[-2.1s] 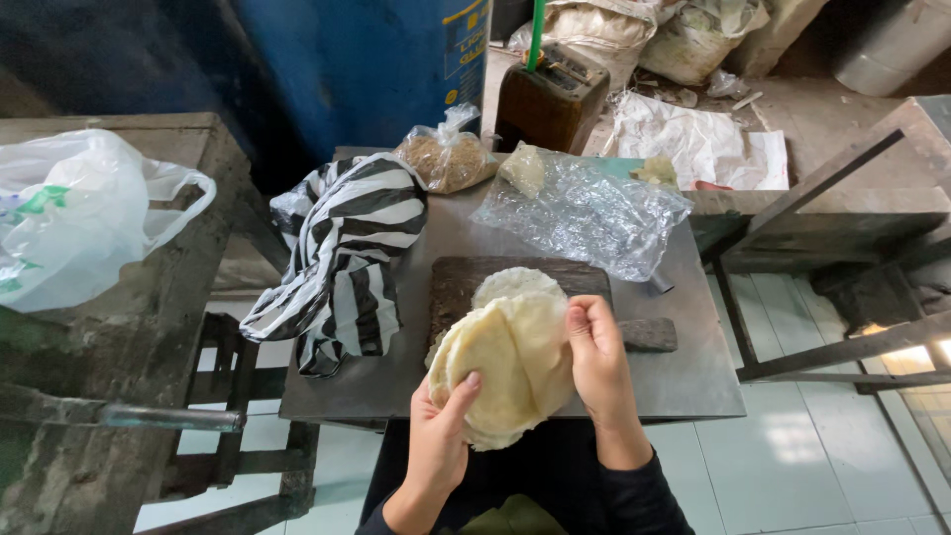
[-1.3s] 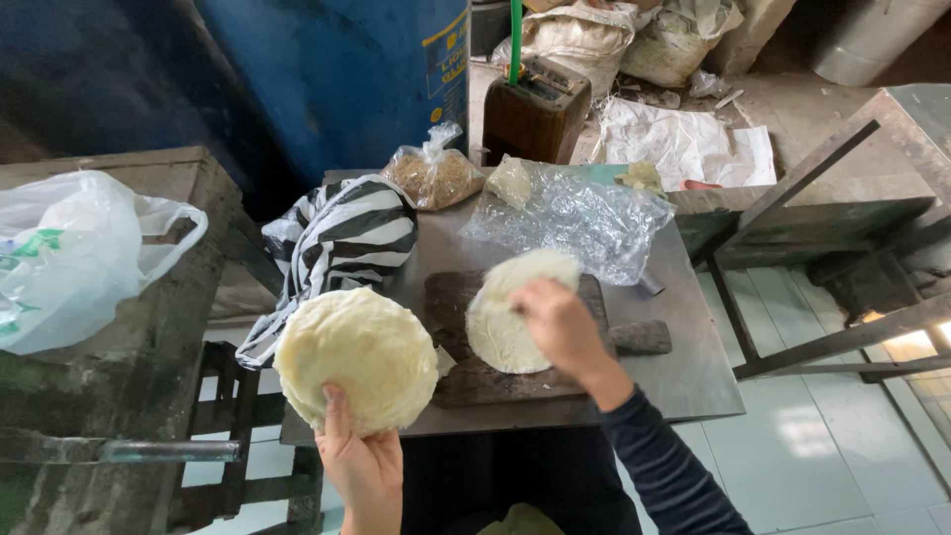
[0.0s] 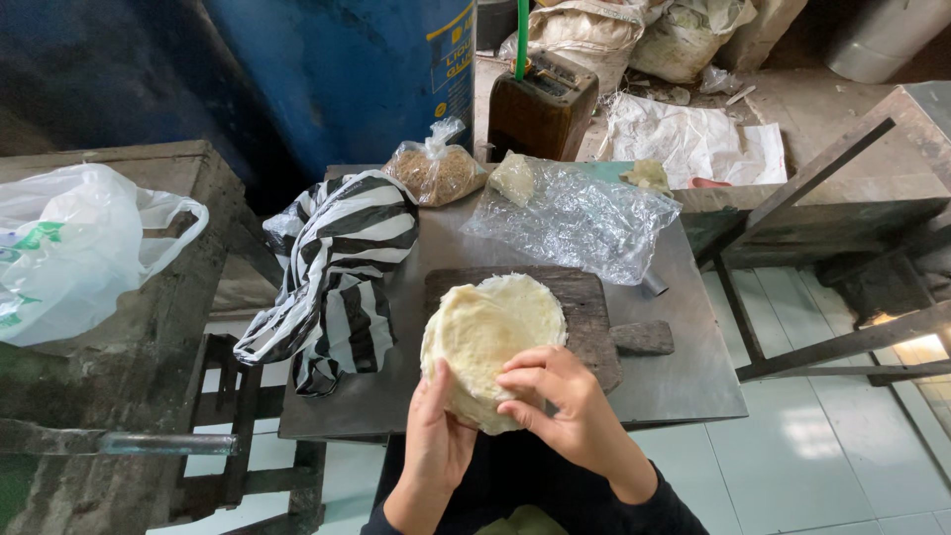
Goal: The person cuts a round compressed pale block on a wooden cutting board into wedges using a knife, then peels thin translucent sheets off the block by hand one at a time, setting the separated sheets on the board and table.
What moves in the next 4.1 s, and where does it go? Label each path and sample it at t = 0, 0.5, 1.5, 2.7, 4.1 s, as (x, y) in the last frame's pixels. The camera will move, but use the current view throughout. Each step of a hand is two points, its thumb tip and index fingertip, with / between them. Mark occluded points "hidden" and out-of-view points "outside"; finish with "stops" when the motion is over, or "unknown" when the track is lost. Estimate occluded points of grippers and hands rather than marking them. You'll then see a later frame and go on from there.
stack of round pale wrappers: (478, 357) (490, 352) (484, 343) (459, 327) (475, 294)
left hand: (440, 364)/(460, 344) (492, 392)/(479, 346) (500, 412)/(495, 364) (490, 395)/(478, 353) (489, 339)/(496, 318)
right hand: (503, 410)/(505, 383) (520, 402)/(521, 389) (515, 403)/(511, 389) (502, 367)/(497, 360) (509, 302)/(494, 288)

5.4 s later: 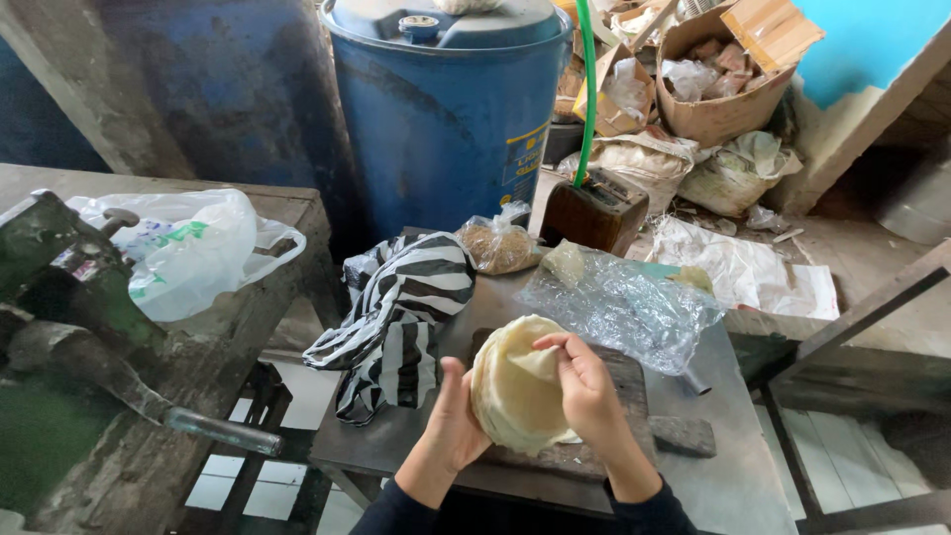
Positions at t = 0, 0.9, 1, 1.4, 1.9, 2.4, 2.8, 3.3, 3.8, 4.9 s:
stack of round pale wrappers: (520, 386) (516, 398) (517, 396) (495, 393) (420, 370) (441, 364) (448, 364) (467, 360) (502, 335) (542, 265)
thin round wrapper sheet: (532, 369) (543, 398) (536, 390) (563, 364) (544, 385) (550, 387) stops
left hand: (465, 368)/(517, 352) (515, 406)/(524, 365) (512, 400)/(520, 363) (473, 384)/(487, 358) (395, 374)/(402, 342) (419, 370)/(424, 341) (429, 372)/(435, 342) (450, 364)/(456, 336) (475, 334)/(498, 321) (533, 239)/(546, 230)
right hand: (556, 349)/(536, 347) (547, 357)/(533, 357) (539, 368)/(538, 358) (611, 326)/(598, 343) (571, 395)/(551, 383) (576, 419)/(552, 401) (577, 427)/(554, 403) (540, 371)/(541, 337) (506, 359)/(512, 344) (503, 394)/(433, 414)

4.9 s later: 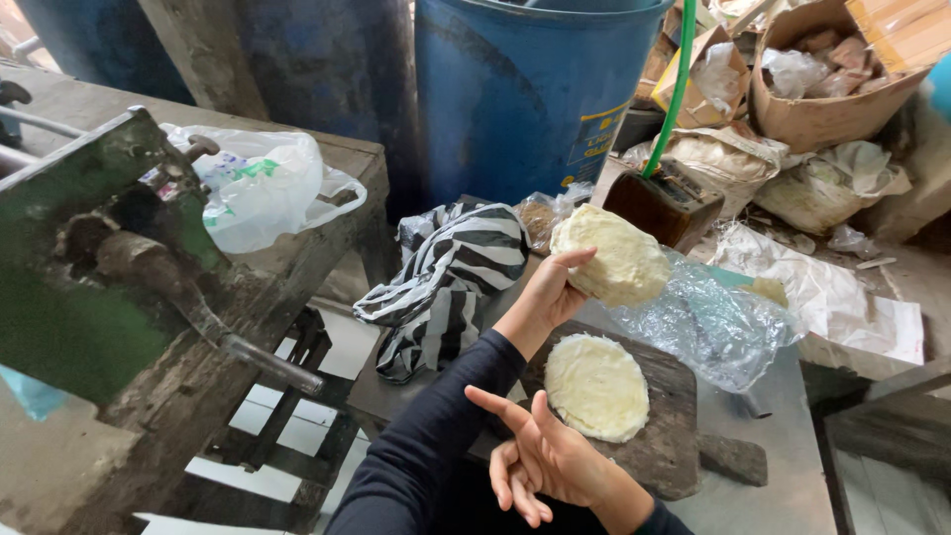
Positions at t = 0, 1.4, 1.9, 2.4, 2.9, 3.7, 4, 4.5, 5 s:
stack of round pale wrappers: (611, 256) (582, 280) (577, 292) (557, 293) (516, 251) (520, 250) (521, 252) (535, 263) (562, 282)
thin round wrapper sheet: hidden hidden (584, 279) (650, 274) (686, 303) (589, 348) (587, 361) stops
left hand: (607, 225)/(621, 218) (584, 303)/(592, 271) (574, 305)/(587, 282) (535, 284)/(548, 262) (492, 244)/(506, 237) (499, 247)/(508, 238) (503, 249)/(506, 246) (520, 261)/(527, 251) (547, 277)/(566, 266)
right hand: (548, 386)/(469, 392) (602, 286)/(604, 286) (580, 293)/(580, 286) (695, 245)/(680, 252) (697, 269)/(686, 269) (578, 388)/(578, 374) (570, 404)/(568, 390) (560, 406)/(564, 397) (572, 322)/(582, 298)

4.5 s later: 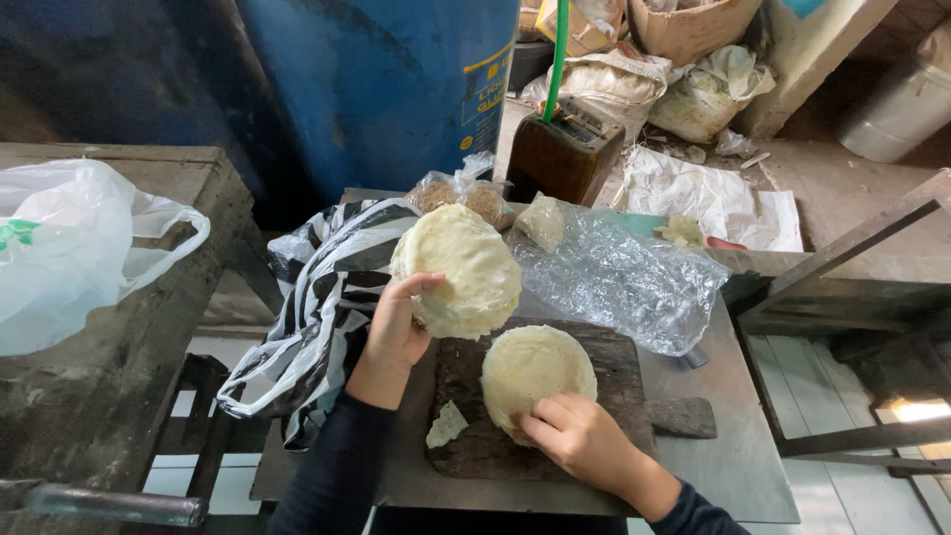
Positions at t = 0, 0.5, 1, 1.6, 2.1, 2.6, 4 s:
stack of round pale wrappers: (456, 272) (492, 297) (499, 289) (502, 295) (501, 297) (502, 320) (428, 262)
thin round wrapper sheet: (538, 379) (536, 400) (536, 400) (536, 400) (536, 400) (536, 400) hidden
thin round wrapper sheet: hidden hidden (508, 275) (509, 279) (510, 280) (510, 294) (535, 382)
left hand: (437, 275)/(443, 258) (474, 293)/(492, 269) (500, 326)/(506, 279) (504, 333)/(511, 281) (500, 333)/(507, 278) (493, 306)/(505, 294) (393, 249)/(414, 235)
right hand: (520, 435)/(522, 423) (515, 346)/(520, 314) (523, 312)/(519, 311) (515, 321)/(510, 315) (521, 306)/(524, 306) (498, 301)/(510, 286) (563, 426)/(529, 394)

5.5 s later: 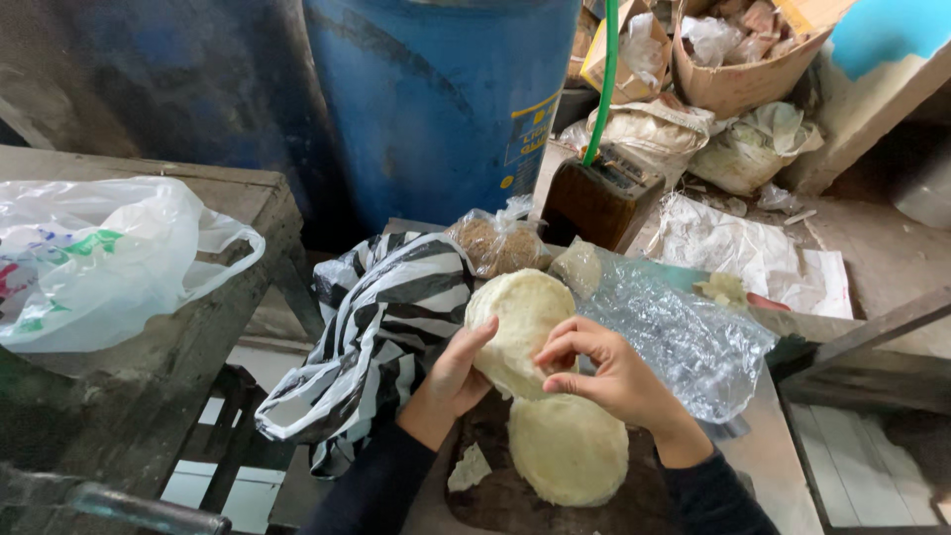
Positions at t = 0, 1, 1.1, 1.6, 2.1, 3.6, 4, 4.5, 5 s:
stack of round pale wrappers: (520, 330) (534, 329) (534, 333) (540, 364) (469, 305) (476, 303) (476, 304) (537, 335) (539, 342)
thin round wrapper sheet: hidden (551, 303) (556, 323) (581, 347) (691, 366) (569, 442) (563, 453) stops
left hand: (488, 318)/(519, 313) (542, 370)/(545, 331) (537, 366)/(544, 334) (524, 357)/(537, 352) (426, 303)/(456, 274) (443, 304)/(462, 288) (445, 302)/(466, 286) (517, 353)/(538, 323) (539, 391)/(547, 334)
right hand: (544, 385)/(541, 366) (559, 344)/(560, 343) (570, 326)/(571, 326) (587, 330)/(574, 337) (709, 329)/(689, 323) (608, 425)/(618, 419) (615, 416)/(623, 395) (549, 404)/(559, 382) (562, 372)/(563, 373)

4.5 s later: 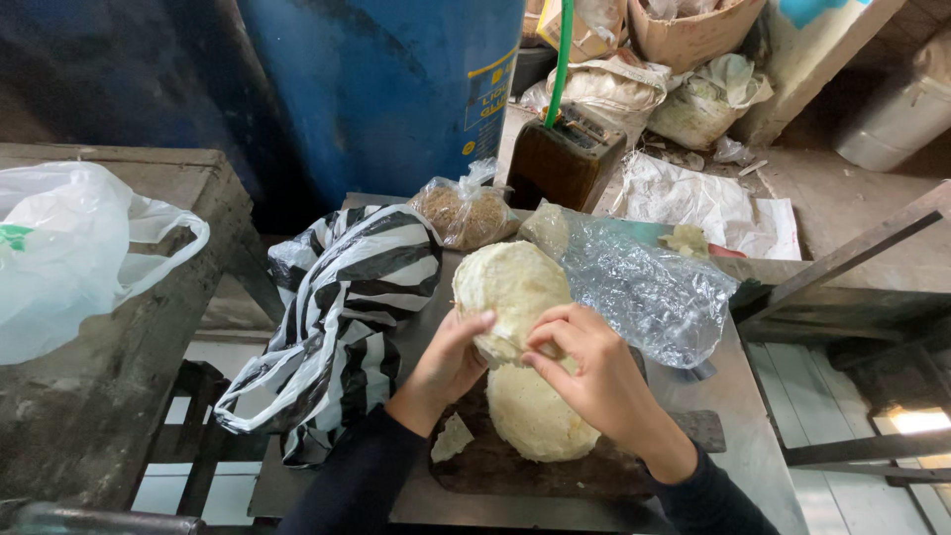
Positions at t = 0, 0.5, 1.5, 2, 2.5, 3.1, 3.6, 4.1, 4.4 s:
stack of round pale wrappers: (511, 297) (514, 304) (515, 333) (432, 271) (425, 263) (439, 267) (501, 292) (516, 295) (518, 298)
thin round wrapper sheet: hidden (522, 298) (557, 307) (666, 334) (530, 360) (546, 395) (542, 411) stops
left hand: (492, 316)/(511, 286) (517, 351)/(521, 296) (494, 341)/(510, 317) (398, 285)/(416, 241) (398, 277)/(412, 246) (413, 281)/(427, 253) (491, 320)/(501, 283) (519, 346)/(520, 309) (525, 354)/(517, 304)
right hand: (527, 363)/(535, 341) (538, 331)/(539, 332) (581, 273)/(568, 286) (676, 288)/(649, 287) (534, 410)/(537, 396) (564, 455)/(550, 434) (552, 374)/(559, 333) (524, 353)/(536, 317) (531, 321)/(530, 311)

